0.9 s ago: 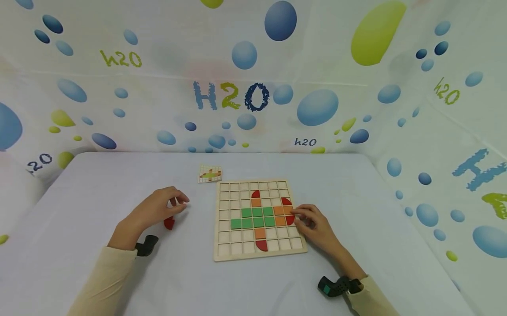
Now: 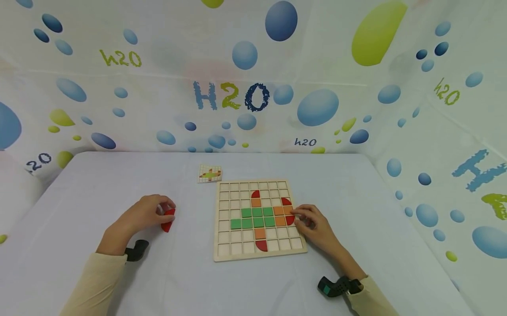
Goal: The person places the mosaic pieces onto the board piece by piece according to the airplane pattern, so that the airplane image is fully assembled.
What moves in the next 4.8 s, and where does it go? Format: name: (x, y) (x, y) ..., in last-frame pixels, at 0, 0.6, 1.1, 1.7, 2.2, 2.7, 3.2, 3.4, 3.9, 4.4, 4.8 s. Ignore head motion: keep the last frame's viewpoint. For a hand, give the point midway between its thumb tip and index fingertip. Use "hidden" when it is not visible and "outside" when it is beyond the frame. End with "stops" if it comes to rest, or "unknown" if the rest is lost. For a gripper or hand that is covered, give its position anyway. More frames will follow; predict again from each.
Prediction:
red quarter-circle mosaic piece: (170, 212) (181, 209) (201, 207) (226, 206) (233, 211) stops
left hand: (168, 215) (181, 211) (199, 209) (224, 209) (231, 213) (231, 215) (231, 215) (230, 214) (215, 207) (199, 208) (184, 210)

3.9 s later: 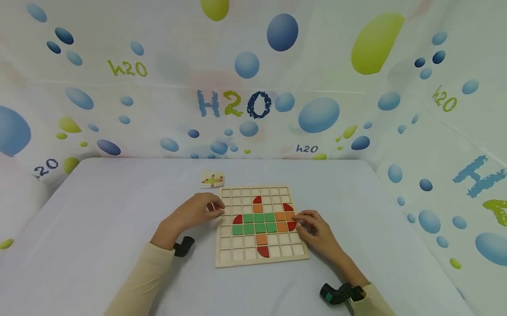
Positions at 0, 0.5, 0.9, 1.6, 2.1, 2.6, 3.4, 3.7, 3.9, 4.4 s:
red quarter-circle mosaic piece: (169, 231) (169, 231) (169, 231) (169, 230) (165, 228) (169, 228) (190, 225) (197, 225) (202, 225) (214, 225)
left hand: (218, 212) (202, 213) (187, 215) (166, 230) (162, 230) (166, 231) (188, 228) (195, 227) (200, 227) (212, 228)

